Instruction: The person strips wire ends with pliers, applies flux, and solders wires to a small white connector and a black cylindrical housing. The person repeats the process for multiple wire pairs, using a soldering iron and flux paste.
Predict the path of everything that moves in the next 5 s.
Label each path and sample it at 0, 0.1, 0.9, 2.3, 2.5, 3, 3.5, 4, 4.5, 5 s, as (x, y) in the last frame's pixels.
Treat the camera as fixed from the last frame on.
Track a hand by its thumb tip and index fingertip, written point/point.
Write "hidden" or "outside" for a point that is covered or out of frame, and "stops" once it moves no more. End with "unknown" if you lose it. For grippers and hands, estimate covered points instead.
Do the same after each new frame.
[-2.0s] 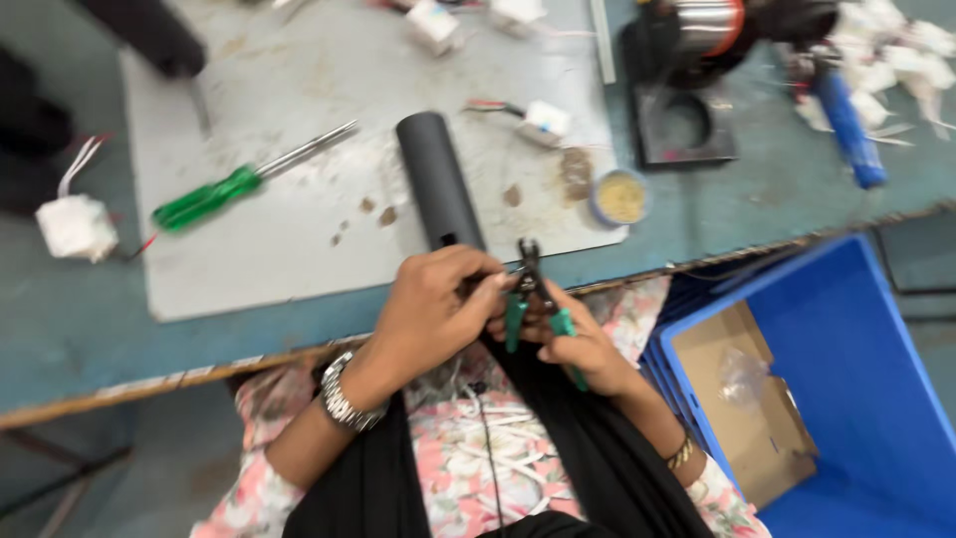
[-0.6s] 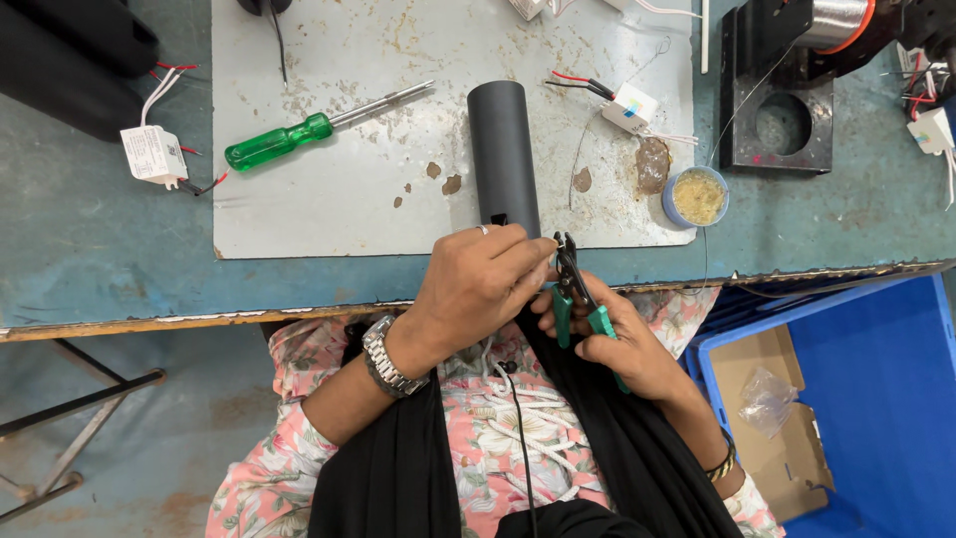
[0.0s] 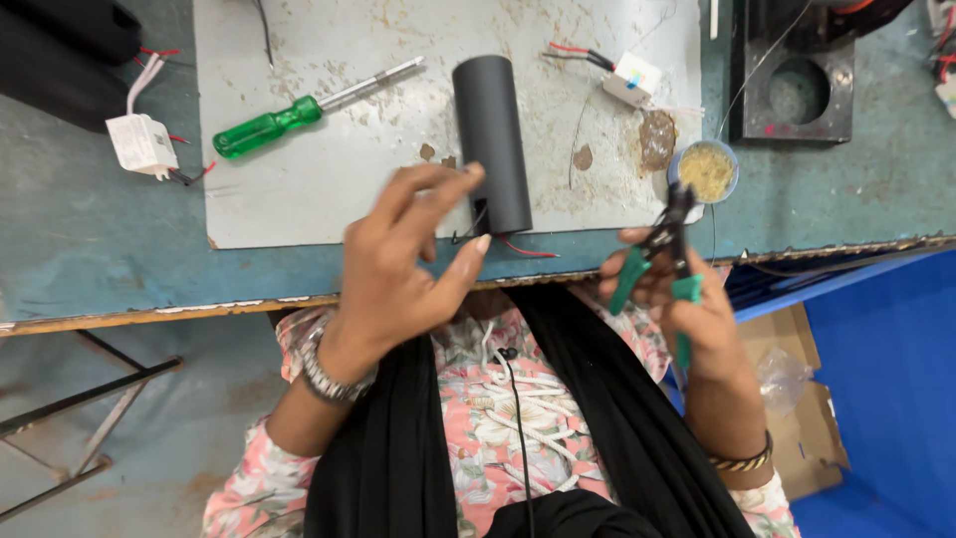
green-handled wire stripper pliers: (668, 254) (690, 250) (664, 267) hidden hidden outside stops
small white connector with wires: (142, 145) (142, 145) (142, 145) (142, 145) (142, 145) (180, 180) (219, 216) (337, 224) (370, 231) (372, 224)
left hand: (476, 242)/(467, 189) (502, 291)/(498, 249) (535, 269)/(537, 259) (297, 244)/(295, 231) (215, 275)/(200, 258) (212, 183)/(190, 162) (304, 215)/(297, 217) (403, 266)/(405, 251) (436, 268)/(436, 254) (434, 248)/(433, 236)
right hand: (664, 315)/(629, 234) (681, 311)/(652, 227) (663, 324)/(626, 249) outside outside outside (661, 220)/(653, 145) (575, 216)/(579, 198) (565, 238)/(567, 230) (549, 213)/(559, 181)

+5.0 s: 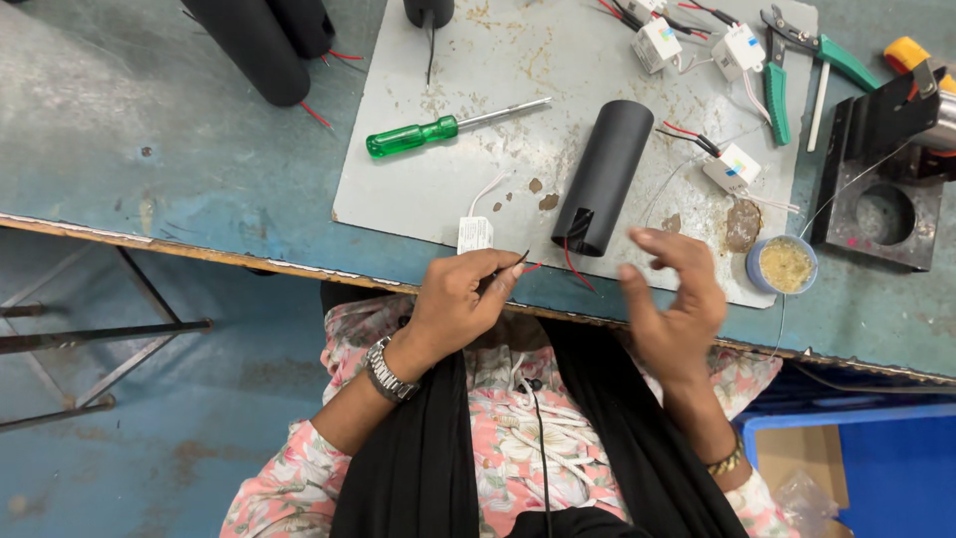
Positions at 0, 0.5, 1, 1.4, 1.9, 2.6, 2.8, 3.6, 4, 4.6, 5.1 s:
black cylindrical housing: (603, 178) (603, 178) (603, 178) (603, 178) (603, 178) (603, 178) (603, 178) (603, 178) (593, 150) stops
small white connector with wires: (475, 235) (477, 257) (496, 266) (496, 267) (499, 262) (494, 223) (496, 218) (443, 201) (461, 217) (479, 214) (492, 213)
small blue tub of flux paste: (781, 265) (781, 265) (616, 311) (577, 316) (571, 320) (755, 252) (747, 249) stops
left hand: (518, 269)/(519, 258) (507, 297)/(504, 289) (528, 316)/(526, 309) (539, 311)/(528, 310) (542, 309)/(535, 305) (523, 278)/(520, 270) (521, 271)/(517, 261) (471, 254)/(476, 237) (497, 264)/(501, 251) (509, 272)/(506, 267) (515, 276)/(508, 269)
right hand: (626, 265)/(644, 239) (720, 294)/(860, 268) (604, 339)/(690, 281) (579, 346)/(638, 278) (576, 347)/(633, 276) (722, 276)/(858, 235) (720, 274)/(847, 232) (536, 253)/(530, 245) (567, 259)/(548, 241) stops

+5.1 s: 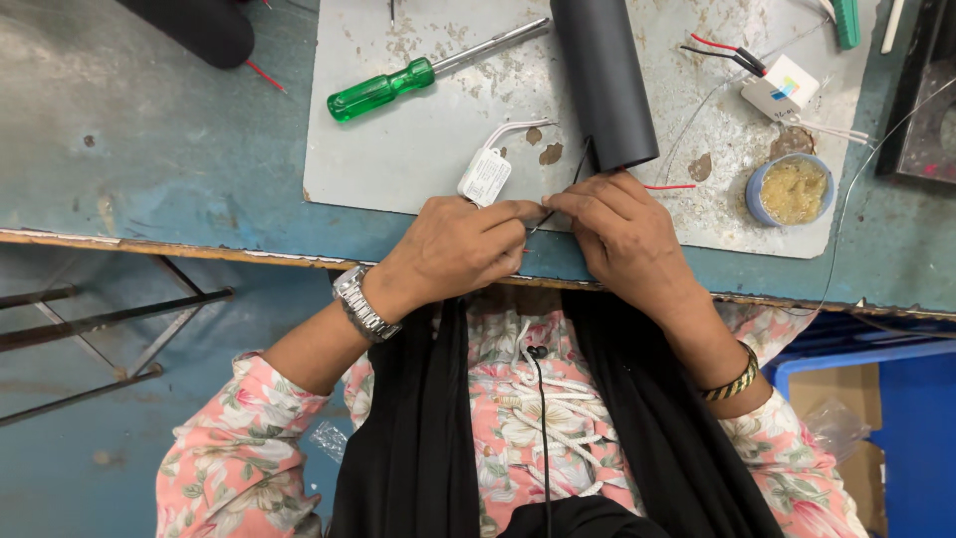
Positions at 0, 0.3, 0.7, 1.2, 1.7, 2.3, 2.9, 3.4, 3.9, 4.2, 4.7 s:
blue-handled soldering iron: hidden hidden hidden hidden hidden hidden hidden outside (863, 206) (891, 231) (908, 262)
right hand: (579, 215)/(557, 197) (572, 213)/(558, 189) (591, 216)/(586, 186) (811, 248)/(869, 223) outside/(945, 235) outside outside outside (840, 181)/(853, 183) (901, 216)/(917, 221) (928, 239)/(942, 254)

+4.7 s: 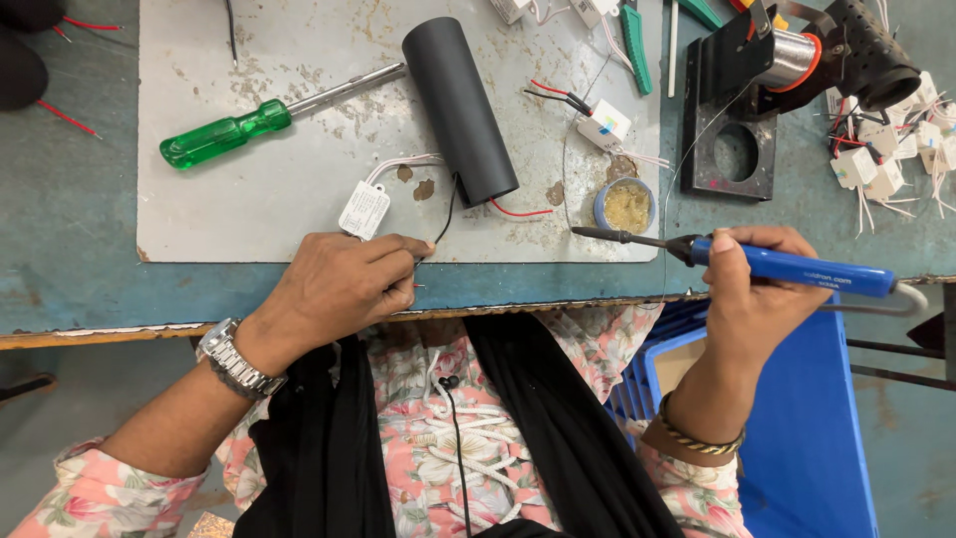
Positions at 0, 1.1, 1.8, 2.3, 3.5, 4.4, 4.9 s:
blue-handled soldering iron: (714, 254) (751, 231) (586, 298) (570, 294) (549, 310) (568, 299) (575, 298)
left hand: (408, 278)/(396, 274) (408, 275)/(413, 259) (414, 264)/(424, 254) (415, 265)/(418, 257) (413, 260)/(423, 252) (409, 260)/(415, 253) (406, 261)/(409, 257)
right hand: (723, 235)/(733, 245) (772, 204)/(769, 218) (580, 296)/(599, 285) (557, 292)/(591, 277) (533, 308)/(560, 293) (556, 299)/(580, 282) (563, 298)/(594, 287)

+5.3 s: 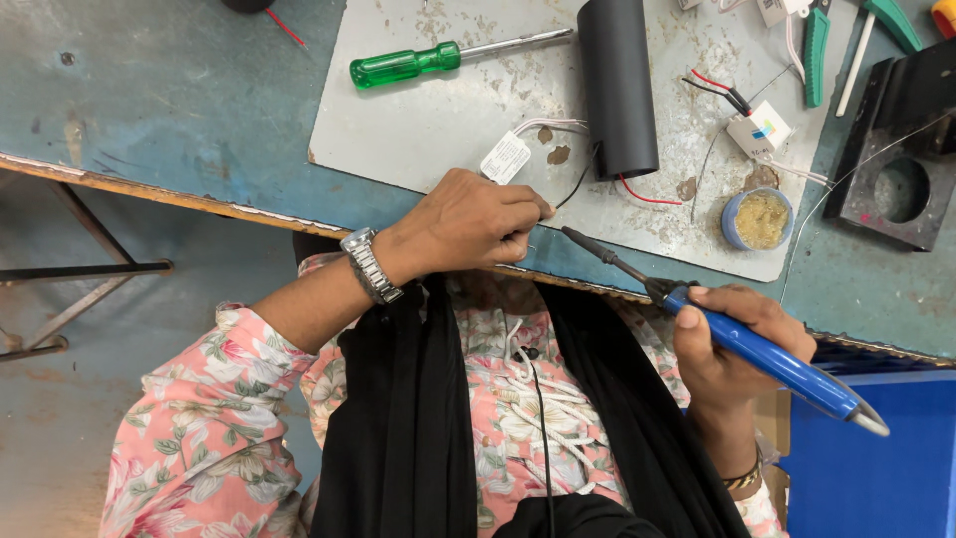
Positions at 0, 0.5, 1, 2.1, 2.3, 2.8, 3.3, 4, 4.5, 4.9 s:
black cylindrical housing: (617, 85) (617, 85) (617, 85) (617, 85) (617, 85) (634, 85) (636, 79) (629, 83) stops
small white connector with wires: (505, 157) (505, 158) (500, 147) (502, 111) (501, 112) (513, 127) (509, 138) (534, 247) (458, 185) (459, 207)
blue-handled soldering iron: (689, 306) (722, 302) (769, 230) (699, 186) (684, 195) (649, 194) (662, 184) (650, 175) stops
left hand: (520, 226)/(520, 224) (518, 229)/(521, 225) (525, 221)/(517, 214) (496, 205)/(519, 189) (512, 200)/(517, 187) (521, 217)/(524, 209) (532, 213)/(513, 202) (568, 273)/(559, 266) (536, 200)/(539, 194) (528, 246)/(534, 236)
right hand: (683, 305)/(746, 308) (726, 314)/(765, 299) (737, 258)/(760, 241) (649, 228)/(683, 195) (631, 231)/(671, 206) (601, 229)/(636, 206) (609, 219)/(651, 193) (589, 221)/(639, 181) stops

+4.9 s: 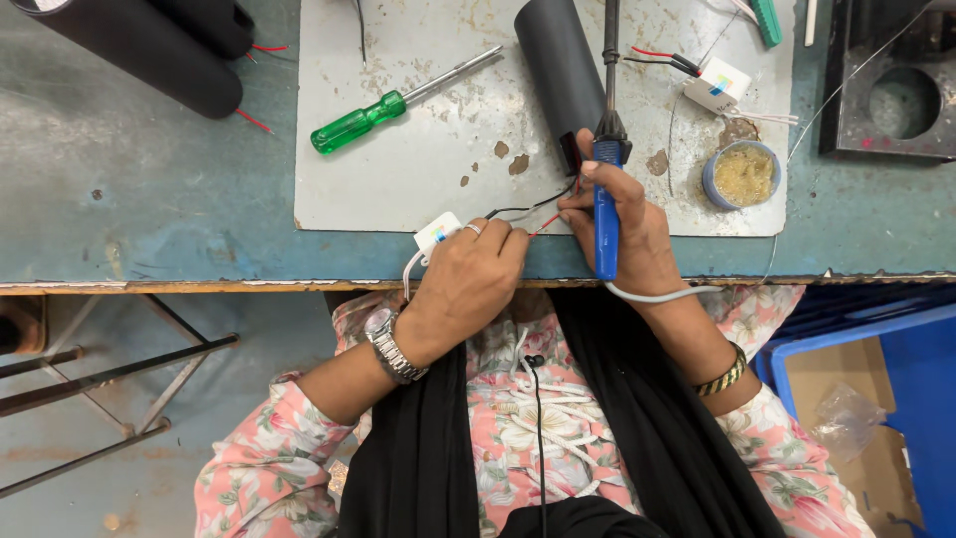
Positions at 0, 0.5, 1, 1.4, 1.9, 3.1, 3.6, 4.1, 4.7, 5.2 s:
small white connector with wires: (439, 236) (460, 183) (499, 177) (514, 163) (521, 168) (517, 158) (510, 169) (518, 175) stops
small blue tub of flux paste: (741, 175) (741, 175) (741, 175) (741, 175) (741, 175) (741, 175) (741, 175) (639, 240) (613, 249) (610, 248)
blue-handled soldering iron: (608, 160) (608, 159) (609, 161) (610, 160) (613, 160) (723, 198) (803, 197) (725, 227) (684, 237) (679, 234)
left hand: (513, 256)/(515, 245) (516, 244)/(512, 233) (531, 249)/(521, 245) (525, 246)/(520, 236) (537, 249)/(539, 239) (532, 237)/(544, 223) (540, 251)/(537, 234) (561, 241)/(560, 231) (554, 241)/(563, 225) (554, 240)/(565, 222)
right hand: (567, 210)/(595, 171) (567, 211)/(596, 172) (566, 214)/(596, 172) (568, 212)/(597, 170) (570, 211)/(601, 167) (633, 238)/(698, 210) (675, 230)/(793, 187) (621, 268)/(705, 232) (601, 278)/(662, 246) (595, 276)/(659, 243)

